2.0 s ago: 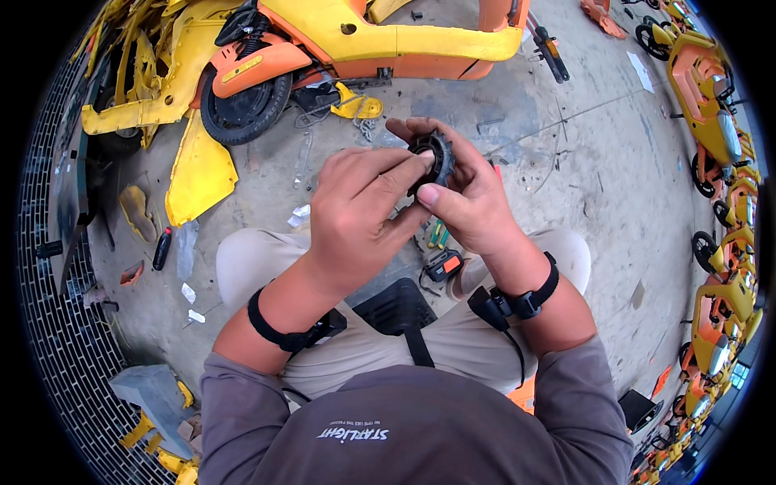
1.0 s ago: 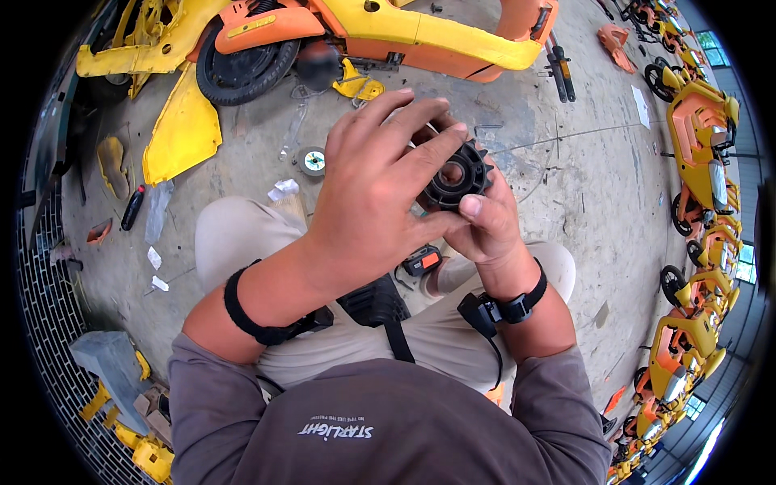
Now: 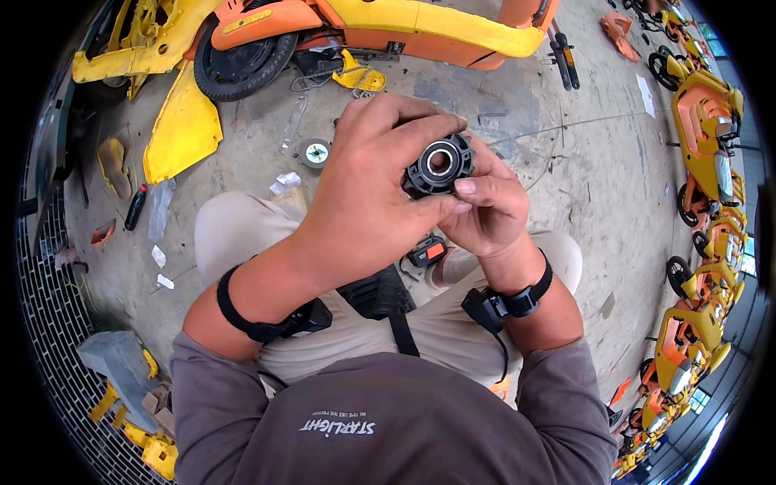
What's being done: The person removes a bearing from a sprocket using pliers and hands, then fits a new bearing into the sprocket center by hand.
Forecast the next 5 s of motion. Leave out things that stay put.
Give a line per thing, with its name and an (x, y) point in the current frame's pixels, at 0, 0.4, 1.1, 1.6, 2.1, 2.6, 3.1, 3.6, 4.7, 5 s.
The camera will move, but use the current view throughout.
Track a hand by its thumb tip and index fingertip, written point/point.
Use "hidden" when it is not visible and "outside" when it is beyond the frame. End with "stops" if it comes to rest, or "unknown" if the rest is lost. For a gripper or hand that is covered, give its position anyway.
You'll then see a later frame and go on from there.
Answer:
black sprocket with center bearing: (439, 162) (436, 161) (429, 148) (431, 142) (427, 135) (425, 134) (428, 141) stops
left hand: (438, 196)/(455, 130) (437, 196)/(454, 131) (434, 181)/(450, 118) (436, 169)/(446, 109) (444, 170)/(438, 102) (437, 167)/(436, 100) (436, 173)/(438, 109) (438, 171)/(441, 110) (436, 177)/(443, 109) (443, 175)/(428, 102)
right hand: (476, 188)/(421, 121) (464, 182)/(423, 114) (443, 161)/(422, 120) (454, 154)/(431, 132) (477, 155)/(449, 140) (469, 155)/(437, 141) (448, 150)/(432, 136) (444, 151)/(434, 144) (444, 151)/(432, 140) (467, 139)/(447, 143)

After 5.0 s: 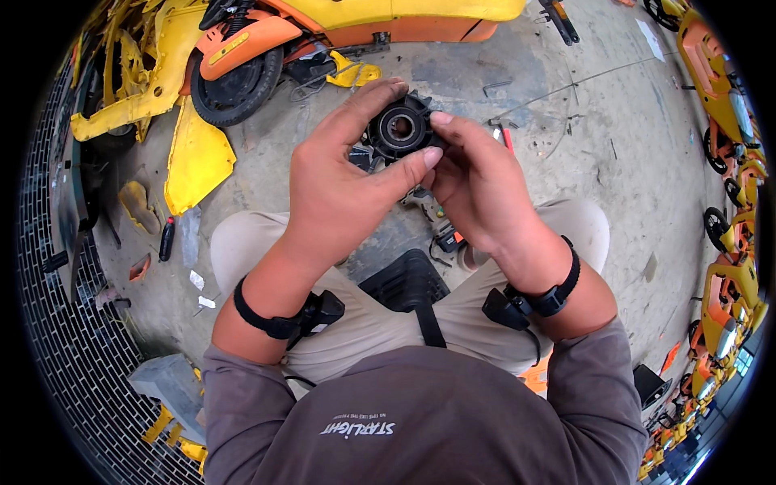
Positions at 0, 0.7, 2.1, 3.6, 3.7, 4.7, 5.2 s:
black sprocket with center bearing: (401, 126) (407, 129) (400, 125) (387, 133) (390, 131) (405, 134) (404, 133)
left hand: (425, 160)/(393, 89) (427, 167)/(401, 86) (415, 160)/(401, 92) (378, 165)/(392, 92) (376, 166)/(392, 89) (366, 153)/(400, 98) (371, 149)/(402, 95)
right hand: (439, 117)/(422, 126) (433, 129)/(417, 139) (460, 103)/(429, 115) (431, 211)/(394, 141) (451, 203)/(391, 142) (427, 165)/(420, 151) (430, 158)/(426, 141)

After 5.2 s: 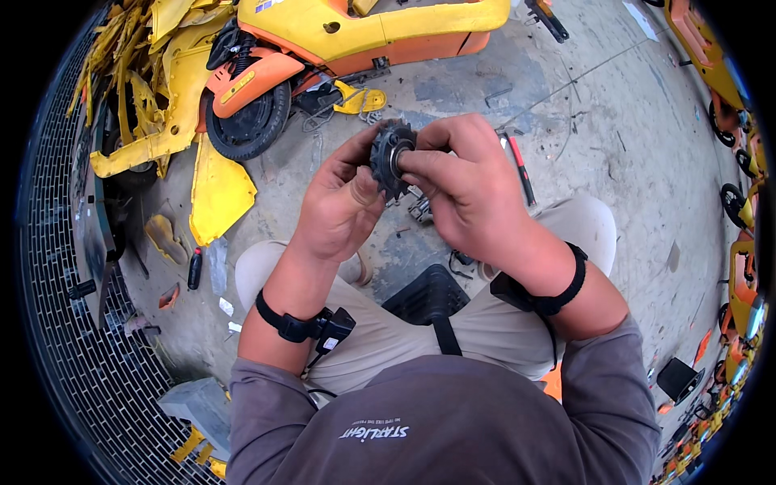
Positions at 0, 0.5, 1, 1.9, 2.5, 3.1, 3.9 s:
black sprocket with center bearing: (393, 158) (389, 153) (377, 147) (386, 152) (391, 153) (396, 141) (404, 145)
left hand: (363, 176)/(390, 123) (347, 169)/(383, 127) (327, 161)/(382, 124) (353, 151)/(392, 132) (374, 165)/(366, 113) (403, 170)/(357, 137) (414, 171)/(370, 138)
right hand: (419, 177)/(411, 163) (411, 173)/(400, 149) (397, 188)/(398, 133) (406, 156)/(416, 127) (418, 141)/(415, 113) (409, 153)/(395, 129) (417, 147)/(400, 144)

